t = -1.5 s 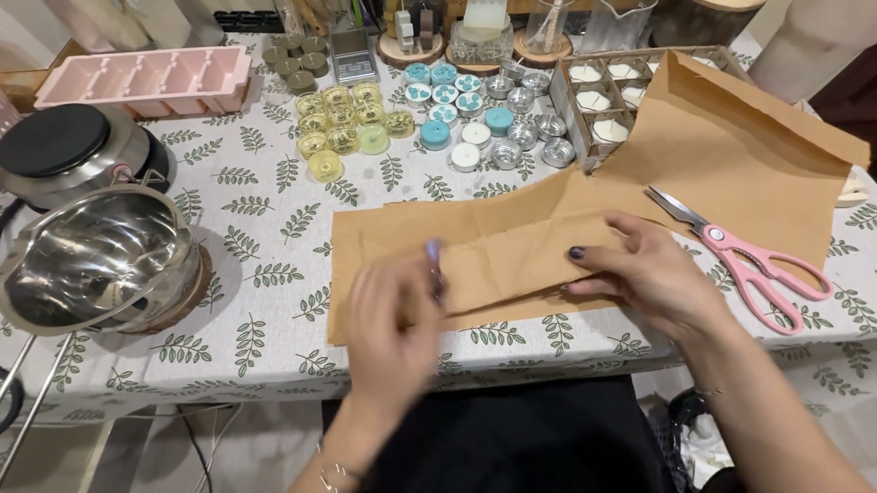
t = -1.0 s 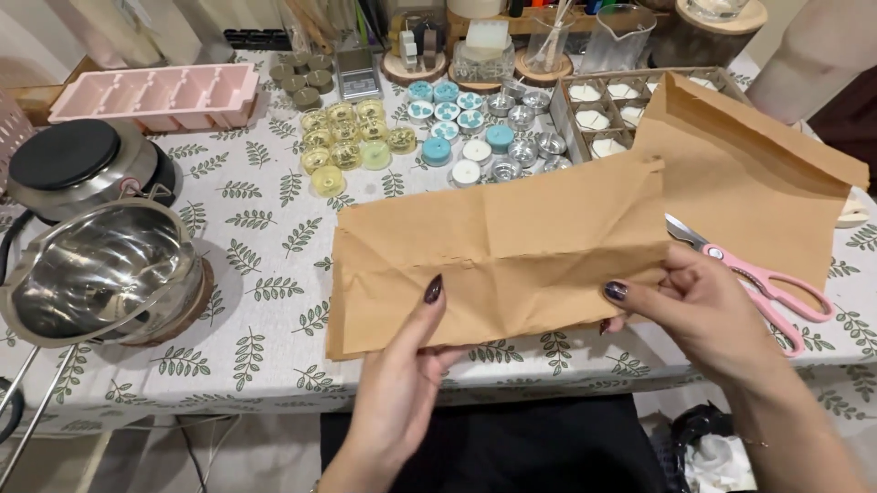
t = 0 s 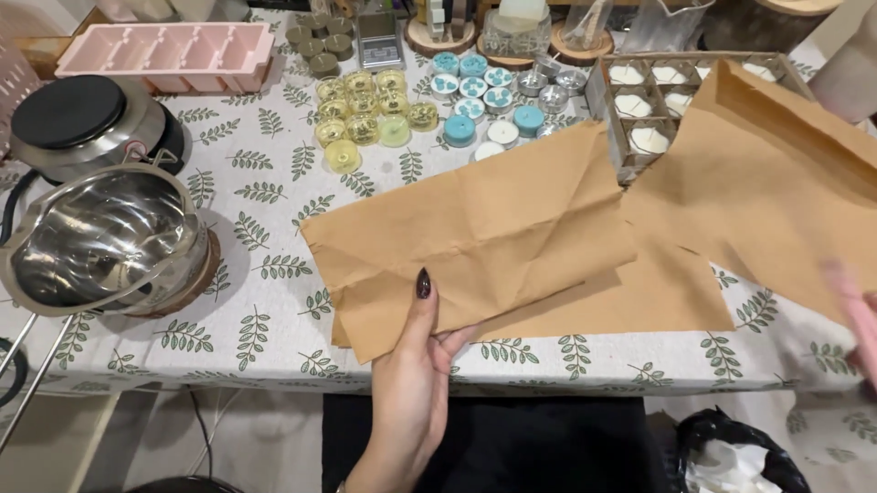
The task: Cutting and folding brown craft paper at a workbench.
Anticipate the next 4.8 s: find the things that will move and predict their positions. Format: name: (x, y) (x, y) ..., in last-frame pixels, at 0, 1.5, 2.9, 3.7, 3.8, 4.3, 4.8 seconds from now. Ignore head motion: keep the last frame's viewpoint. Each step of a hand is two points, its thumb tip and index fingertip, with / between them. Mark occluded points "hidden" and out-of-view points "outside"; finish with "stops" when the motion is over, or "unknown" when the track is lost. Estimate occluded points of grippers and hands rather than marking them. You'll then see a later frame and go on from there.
pink-handled scissors: (855, 312) (543, 357) (540, 342) (530, 307) (529, 307) (547, 341) (561, 348)
creased brown paper piece: (469, 240) (435, 259) (446, 257) (449, 253) (449, 252) (426, 277) (430, 290)
left hand: (422, 288)/(430, 261) (430, 295)/(433, 270) (437, 298)/(449, 276) (444, 298)/(457, 276) (444, 298)/(459, 278) (267, 238)/(363, 195) (249, 188)/(416, 206)
right hand: (833, 389)/(826, 339) (571, 418)/(538, 382) (575, 397)/(539, 377) (552, 339)/(522, 341) (547, 342)/(521, 341) (564, 395)/(552, 342) (584, 407)/(571, 374)

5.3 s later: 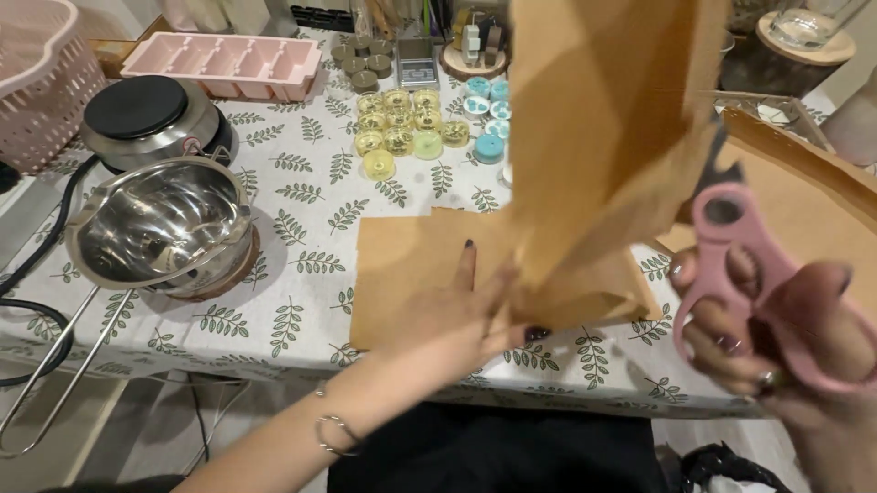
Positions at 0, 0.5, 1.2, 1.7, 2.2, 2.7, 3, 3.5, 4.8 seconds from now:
pink-handled scissors: (733, 240) (607, 294) (582, 358) (589, 369) (592, 370) (586, 374) (589, 362) (584, 353) (569, 345)
creased brown paper piece: (603, 151) (503, 291) (481, 338) (482, 329) (481, 324) (482, 321) (480, 315) (481, 309) (483, 336)
left hand: (527, 334)/(506, 260) (405, 182)/(440, 193) (470, 337)/(494, 268) (461, 350)/(510, 281) (466, 349)/(510, 278) (466, 349)/(512, 278) (467, 337)/(513, 266) (465, 332)/(516, 259) (484, 341)/(536, 263)
right hand: (839, 270)/(680, 285) (646, 361)/(615, 327) (603, 408)/(586, 374) (624, 421)/(592, 389) (618, 425)/(592, 394) (607, 430)/(591, 399) (624, 418)/(592, 384) (607, 403)/(595, 383) (585, 390)/(566, 374)

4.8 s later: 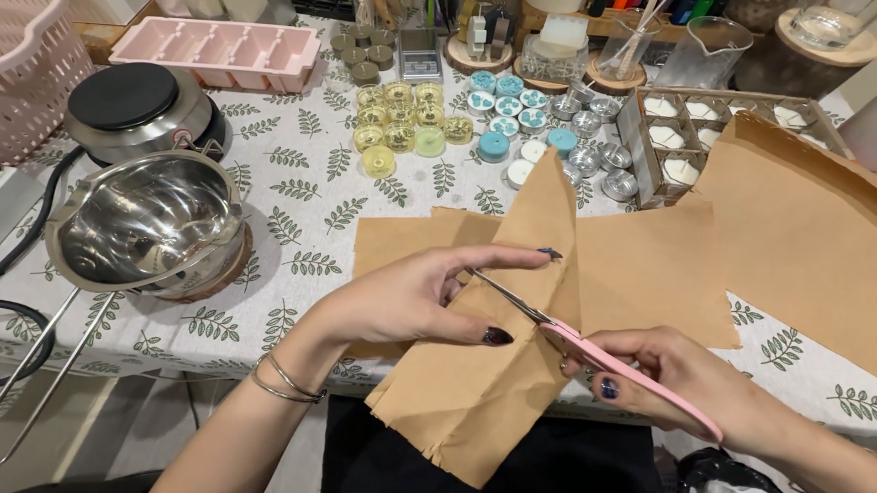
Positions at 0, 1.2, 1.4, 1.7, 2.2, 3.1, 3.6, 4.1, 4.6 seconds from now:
pink-handled scissors: (575, 344) (571, 335) (575, 320) (619, 270) (600, 275) (675, 253) (736, 196) (793, 154) (698, 233)
creased brown paper piece: (486, 336) (489, 374) (482, 368) (454, 328) (330, 382) (496, 308) (524, 276) (565, 265) (486, 250)
folded brown paper offcut: hidden hidden hidden (509, 201) (486, 188) stops
long flat brown paper sheet: (600, 277) (600, 277) (600, 277) (600, 277) (600, 277) (600, 277) (599, 344) (596, 358) (576, 336)
left hand: (488, 340)/(544, 258) (489, 353)/(553, 269) (487, 338)/(541, 257) (454, 286)/(494, 206) (316, 322)/(320, 287) (502, 209)/(508, 172) (434, 252)/(439, 221) (468, 297)/(471, 288) (440, 278)/(437, 286)
right hand: (593, 391)/(572, 374) (595, 375)/(557, 356) (607, 376)/(566, 344) (614, 329)/(610, 281) (604, 322)/(607, 279) (633, 308)/(649, 266) (680, 262)/(691, 219) (734, 228)/(740, 178) (685, 273)/(662, 259)

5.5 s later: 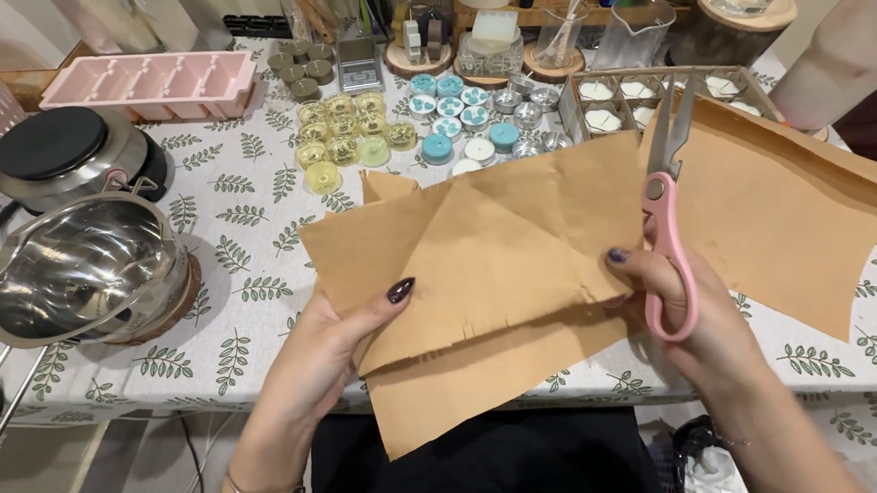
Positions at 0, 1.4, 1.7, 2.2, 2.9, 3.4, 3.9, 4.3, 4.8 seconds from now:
pink-handled scissors: (662, 208) (512, 332) (514, 330) (511, 333) (507, 334) (505, 335) (504, 335) (505, 327) (527, 319)
creased brown paper piece: (473, 246) (398, 217) (401, 222) (402, 222) (399, 230) (395, 229) (398, 234) (416, 250) (421, 280)
left hand: (396, 296)/(400, 263) (358, 266)/(370, 251) (365, 272)/(378, 264) (363, 271)/(375, 259) (365, 279)/(375, 278) (355, 283)/(370, 279) (364, 288)/(380, 283) (379, 302)/(393, 297) (400, 316)/(415, 309)
right hand: (625, 257)/(628, 245) (521, 369)/(501, 374) (519, 364)/(502, 376) (521, 371)/(504, 382) (517, 369)/(494, 381) (518, 365)/(496, 387) (515, 369)/(499, 383) (518, 358)/(497, 373) (528, 343)/(504, 367)

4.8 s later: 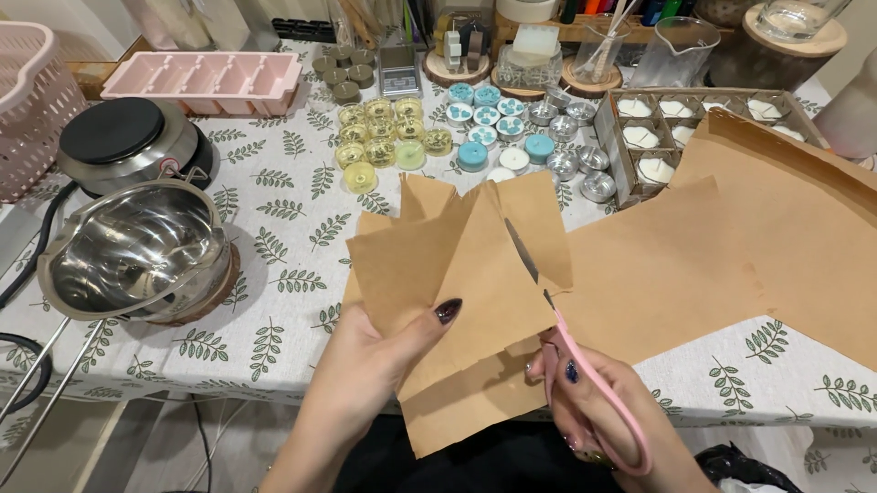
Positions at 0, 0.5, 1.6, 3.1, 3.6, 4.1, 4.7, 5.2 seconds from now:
pink-handled scissors: (562, 331) (565, 328) (553, 328) (567, 369) (564, 369) (634, 333) (711, 317) (735, 322)
creased brown paper piece: (463, 285) (474, 294) (487, 311) (495, 404) (492, 428) (500, 400) (486, 424) (619, 302)
small brown paper piece with flap: hidden hidden hidden hidden hidden (522, 190) (553, 286) hidden
left hand: (442, 319)/(455, 314) (452, 327)/(464, 324) (415, 353)/(421, 274) (453, 360)/(512, 299) (462, 364)/(518, 295) (451, 305)/(488, 220) (445, 359)/(479, 312) (550, 238)/(571, 185)
right hand: (564, 355)/(535, 378) (569, 362)/(545, 378) (556, 372)/(545, 370) (592, 421)/(562, 398) (580, 427)/(548, 398) (636, 411)/(630, 353) (754, 358)/(753, 308) (763, 359)/(761, 318)

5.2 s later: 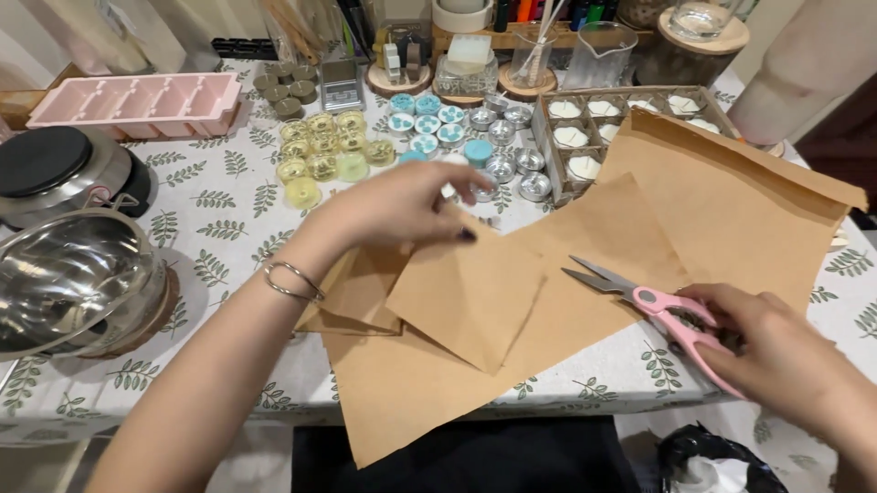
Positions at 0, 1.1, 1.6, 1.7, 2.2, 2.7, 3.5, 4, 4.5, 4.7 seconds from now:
pink-handled scissors: (658, 304) (717, 253) (416, 212) (388, 206) (374, 226) (429, 205) (457, 180) (434, 197) stops
creased brown paper piece: (469, 294) (438, 269) stops
folded brown paper offcut: (359, 290) (364, 283) (368, 238) (359, 235) (338, 248) (375, 260) (364, 269) (352, 260) (357, 245) (359, 246)
left hand: (472, 239)/(490, 188) (368, 279)/(339, 278) (362, 232)/(347, 235) (359, 234)/(347, 233) (339, 255)/(364, 264) (353, 246)/(358, 246) (312, 242)/(317, 227) (313, 266)/(325, 203) stops
right hand: (682, 336)/(680, 298) (728, 311)/(744, 269) (400, 304)/(424, 207) (376, 302)/(407, 203) (391, 281)/(396, 212) (418, 250)/(432, 214) (429, 251)/(434, 197) (412, 268)/(415, 193) (416, 267)/(416, 208) (413, 267)/(415, 203)

